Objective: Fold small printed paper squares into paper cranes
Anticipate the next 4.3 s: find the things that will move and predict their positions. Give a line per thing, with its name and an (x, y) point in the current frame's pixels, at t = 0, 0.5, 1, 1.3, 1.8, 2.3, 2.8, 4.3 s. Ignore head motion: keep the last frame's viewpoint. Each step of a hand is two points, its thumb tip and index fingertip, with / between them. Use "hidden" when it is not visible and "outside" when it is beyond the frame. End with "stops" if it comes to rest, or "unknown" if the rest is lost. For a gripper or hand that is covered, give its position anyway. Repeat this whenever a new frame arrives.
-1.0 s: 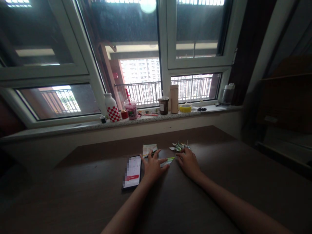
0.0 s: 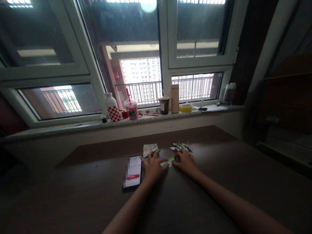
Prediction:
right hand: (173, 161)/(175, 158) (171, 165)/(175, 157) (174, 163)/(173, 163) (175, 162)/(173, 161) (177, 157)/(176, 156) stops

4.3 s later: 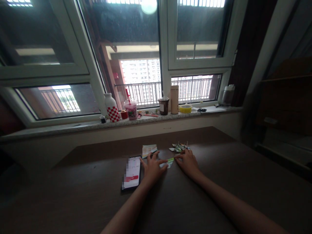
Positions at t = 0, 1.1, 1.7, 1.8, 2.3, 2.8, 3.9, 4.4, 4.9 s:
right hand: (176, 158)/(174, 157) (171, 166)/(175, 158) (175, 160)/(174, 157) (174, 160)/(173, 158) (175, 160)/(172, 160) (174, 166)/(170, 166) (172, 166)/(168, 163) (171, 168)/(169, 168) (174, 165)/(176, 168)

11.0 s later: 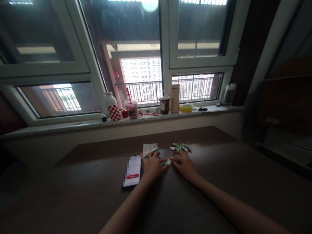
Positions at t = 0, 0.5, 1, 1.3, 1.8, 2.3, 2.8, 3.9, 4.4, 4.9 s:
right hand: (172, 161)/(169, 160) (172, 165)/(170, 164) (174, 162)/(172, 160) (177, 159)/(175, 158) (175, 158)/(174, 158) (174, 159)/(175, 158) (170, 164)/(175, 159) (174, 163)/(172, 161) (176, 158)/(175, 157) (174, 158)/(175, 158)

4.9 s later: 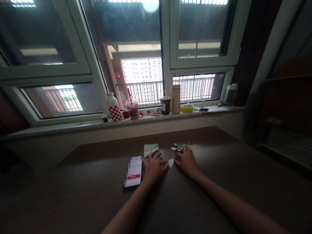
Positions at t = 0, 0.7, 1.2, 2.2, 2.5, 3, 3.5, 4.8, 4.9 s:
right hand: (175, 158)/(176, 159) (172, 166)/(176, 157) (174, 163)/(174, 158) (177, 158)/(175, 158) (177, 158)/(176, 158) (174, 161)/(169, 156) (174, 161)/(174, 161) stops

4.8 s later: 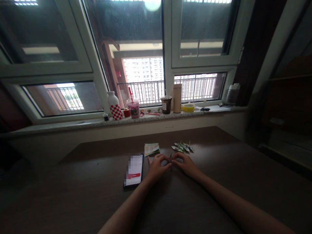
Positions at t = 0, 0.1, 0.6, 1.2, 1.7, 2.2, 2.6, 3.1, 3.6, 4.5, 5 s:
left hand: (170, 165)/(169, 161) (170, 164)/(169, 161) (168, 163)/(168, 154) (167, 163)/(168, 158) stops

